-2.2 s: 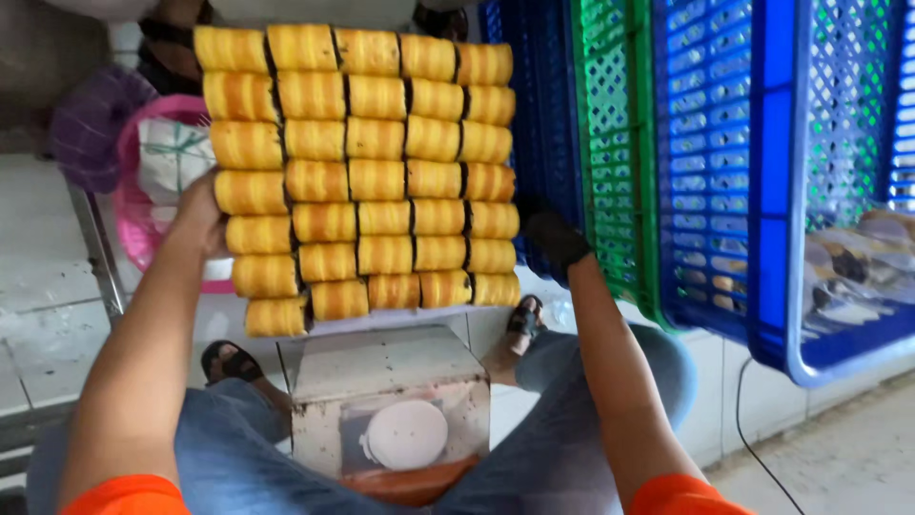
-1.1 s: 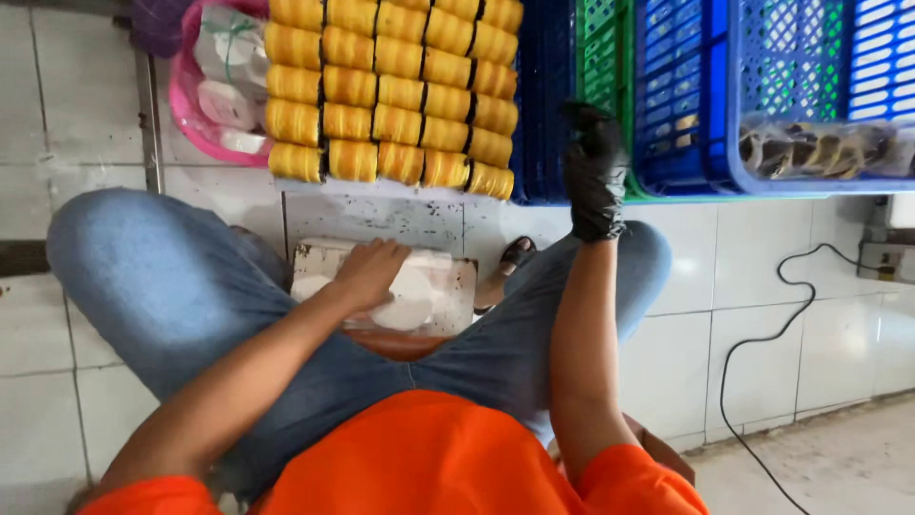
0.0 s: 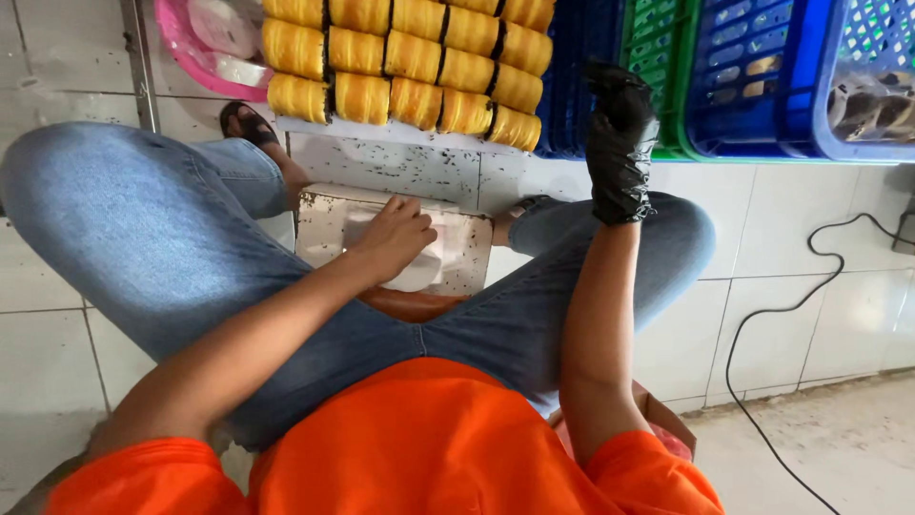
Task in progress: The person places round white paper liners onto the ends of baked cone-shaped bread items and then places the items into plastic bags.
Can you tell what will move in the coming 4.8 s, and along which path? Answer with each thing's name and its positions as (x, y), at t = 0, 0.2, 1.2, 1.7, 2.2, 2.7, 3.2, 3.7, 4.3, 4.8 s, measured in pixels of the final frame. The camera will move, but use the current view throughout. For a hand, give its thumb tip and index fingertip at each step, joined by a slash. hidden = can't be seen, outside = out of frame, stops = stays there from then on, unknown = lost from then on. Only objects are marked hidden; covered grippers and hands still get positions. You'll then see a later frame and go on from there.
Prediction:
stack of round white paper liners: (415, 265) (423, 258) outside stops
clear plastic piece: hidden hidden hidden (401, 238) (403, 194) (412, 129) hidden hidden hidden hidden
clear plastic bag with white logo: hidden hidden hidden hidden (391, 257) (391, 257) (391, 257) (400, 255) (404, 213) (408, 150)
left hand: (405, 244)/(425, 238) (403, 265)/(418, 253) (339, 79)/(361, 46) (396, 238)/(398, 220) (397, 188)/(406, 179) (397, 125)/(408, 80) (364, 64)/(367, 57) (401, 246)/(414, 214) (413, 188)/(417, 189) (430, 156)/(411, 136)
right hand: (603, 127)/(596, 73) (597, 128)/(586, 85) (563, 107)/(547, 85) (543, 112)/(534, 97) (471, 173)/(486, 119) (451, 126)/(462, 112) (488, 117)/(494, 107) (477, 119)/(477, 105) (456, 170)/(456, 104) (425, 161)/(428, 148)

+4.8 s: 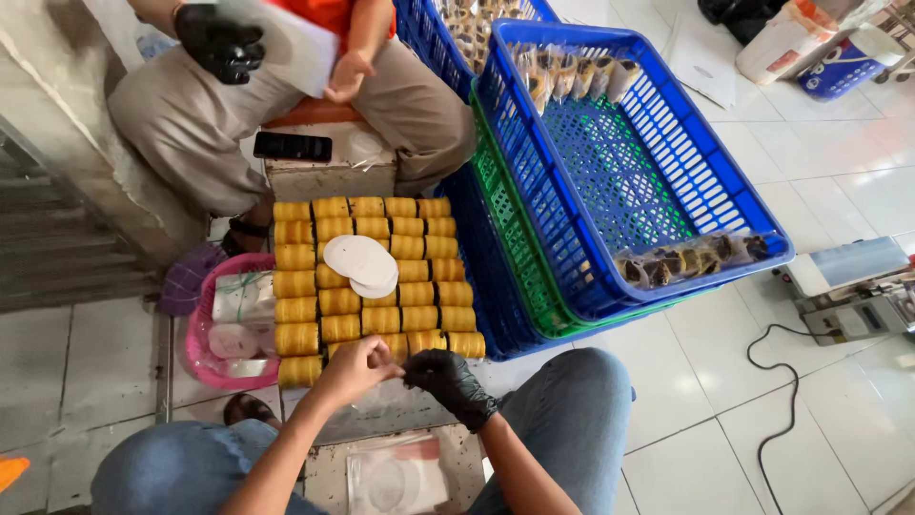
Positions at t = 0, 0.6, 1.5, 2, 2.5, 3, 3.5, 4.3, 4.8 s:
clear plastic bag with white logo: (389, 372) (378, 330) (372, 316) (340, 309) (344, 309) (368, 318) (254, 262) (224, 252) (241, 254)
single round white paper liner: hidden hidden hidden hidden hidden hidden hidden (342, 257) (376, 257)
left hand: (405, 372)/(389, 363) (389, 331)/(384, 332) (381, 314)/(374, 318) (356, 303)/(339, 303) (360, 309)/(346, 308) (379, 316)/(366, 331) (255, 259)/(251, 278) (219, 244)/(218, 265) (233, 246)/(236, 264)
right hand: (403, 380)/(403, 369) (386, 343)/(395, 336) (385, 331)/(390, 321) (386, 342)/(393, 323) (383, 357)/(392, 326) (403, 326)/(408, 327) (390, 284)/(392, 267) (339, 258)/(350, 233) (386, 242)/(391, 240)

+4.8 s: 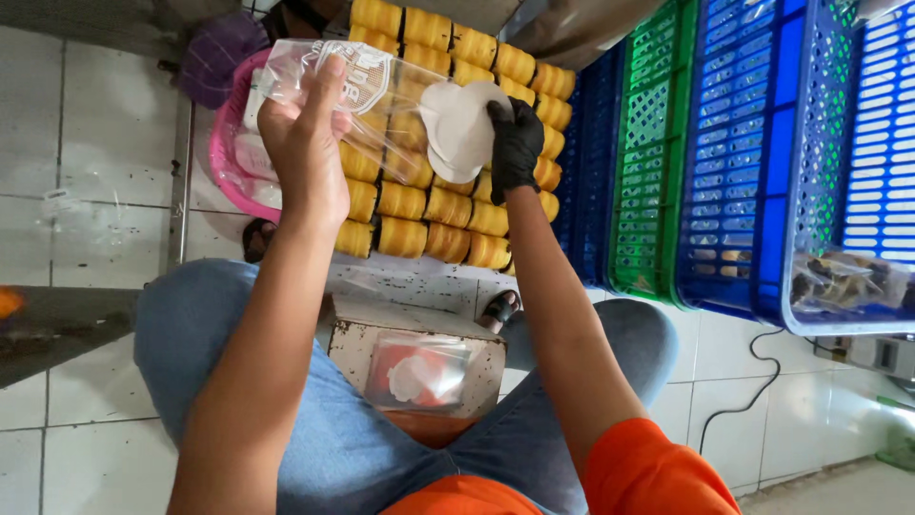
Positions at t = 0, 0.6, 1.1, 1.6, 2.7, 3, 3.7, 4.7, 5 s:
clear plastic bag with white logo: (350, 89) (370, 143) (372, 145) (375, 148) (398, 124) (410, 156) (445, 172) stops
single round white paper liner: (473, 120) (504, 194) (498, 201) (498, 201) (486, 205) stops
yellow bread roll with chocolate end: (528, 257) (528, 257) (514, 255) (547, 255) (501, 204) stops
left hand: (333, 63)/(327, 91) (342, 92)/(326, 106) unknown
right hand: (492, 104)/(496, 103) (531, 186)/(534, 173) (504, 266)/(532, 234) (534, 248)/(543, 249) (487, 216)/(520, 174) (487, 221)/(498, 184) (486, 211)/(503, 173) (486, 225)/(506, 183) (487, 223)/(515, 178)

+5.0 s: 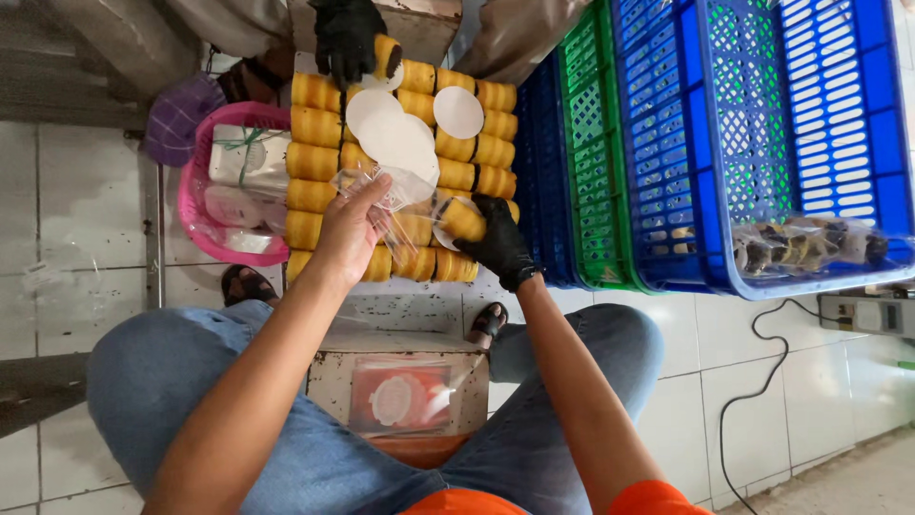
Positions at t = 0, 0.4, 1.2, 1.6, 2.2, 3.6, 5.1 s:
clear plastic bag with white logo: (386, 200) (389, 199) (396, 205) (395, 208) (421, 224) (422, 218) (401, 194)
yellow bread roll with chocolate end: (462, 220) (461, 219) (463, 218) (462, 217) (461, 213) (436, 221) (445, 219)
left hand: (389, 175)/(381, 183) (390, 177)/(384, 186) (395, 183)/(389, 195) (400, 186)/(393, 195) (410, 197)/(421, 204) (405, 197)/(406, 197) (381, 174)/(383, 179)
right hand: (453, 244)/(474, 198) (446, 239)/(457, 189) (446, 236)/(456, 192) (445, 229)/(457, 193) (443, 215)/(465, 179) (394, 229)/(418, 204) (457, 254)/(437, 241)

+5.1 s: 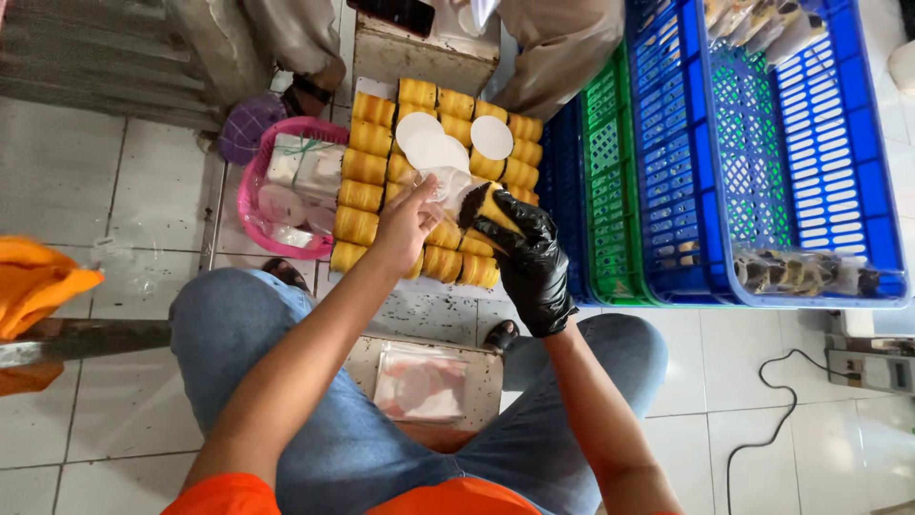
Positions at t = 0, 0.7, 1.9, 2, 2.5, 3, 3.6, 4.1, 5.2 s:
clear plastic bag with white logo: (448, 193) (447, 194) (440, 191) (438, 193) (428, 181) (437, 183) (445, 185) (427, 196) (427, 207)
yellow bread roll with chocolate end: (489, 209) (494, 209) (485, 218) (478, 222) (455, 215) (449, 213) (465, 215) (452, 220) (445, 225)
left hand: (435, 173)/(432, 181) (429, 174)/(435, 186) (435, 179)/(439, 189) (453, 188)/(455, 194) (443, 185)/(444, 195) (442, 179)/(448, 192) (456, 189)/(454, 191) (464, 191)/(453, 181) (428, 192)/(437, 190)
right hand: (496, 241)/(482, 225) (496, 239)/(484, 227) (484, 235)/(470, 220) (475, 241)/(465, 222) (462, 240)/(472, 214) (446, 243)/(469, 208) (458, 233)/(476, 212) (453, 242)/(471, 212) (446, 232)/(450, 206)

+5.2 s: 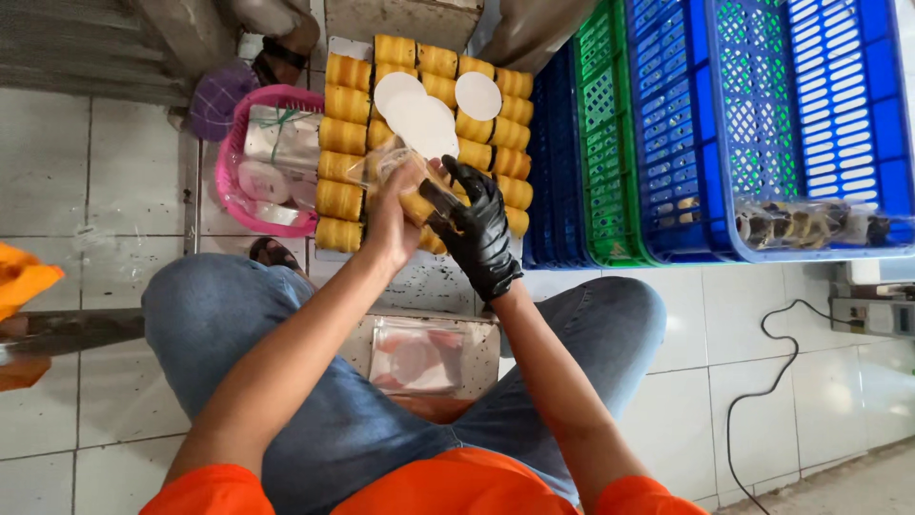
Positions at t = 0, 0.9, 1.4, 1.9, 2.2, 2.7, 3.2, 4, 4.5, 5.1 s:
clear plastic bag with white logo: (407, 179) (819, 117) (704, 170) (708, 162) (722, 152) (755, 152) (755, 152) hidden hidden hidden
yellow bread roll with chocolate end: (427, 197) (832, 119) (761, 143) (714, 160) (725, 159) (748, 158) (748, 158) hidden hidden hidden
clear plastic bag with white logo: (416, 358) (416, 358) (416, 358) (416, 358) (439, 342) (448, 345) (460, 329) (459, 266) (494, 231) (486, 233)
clear plastic bag with white logo: hidden hidden hidden hidden hidden hidden (440, 337) (435, 280) (431, 347) (416, 350)
left hand: (407, 162)/(417, 160) (472, 294)/(471, 286) unknown
right hand: (428, 205)/(430, 177) (848, 123)/(846, 132) (691, 149)/(710, 176) (714, 144)/(726, 174) (721, 144)/(717, 146) (781, 150)/(814, 120) (453, 300)/(463, 241) (466, 238)/(470, 230) (526, 229)/(526, 222) (519, 233)/(517, 225)

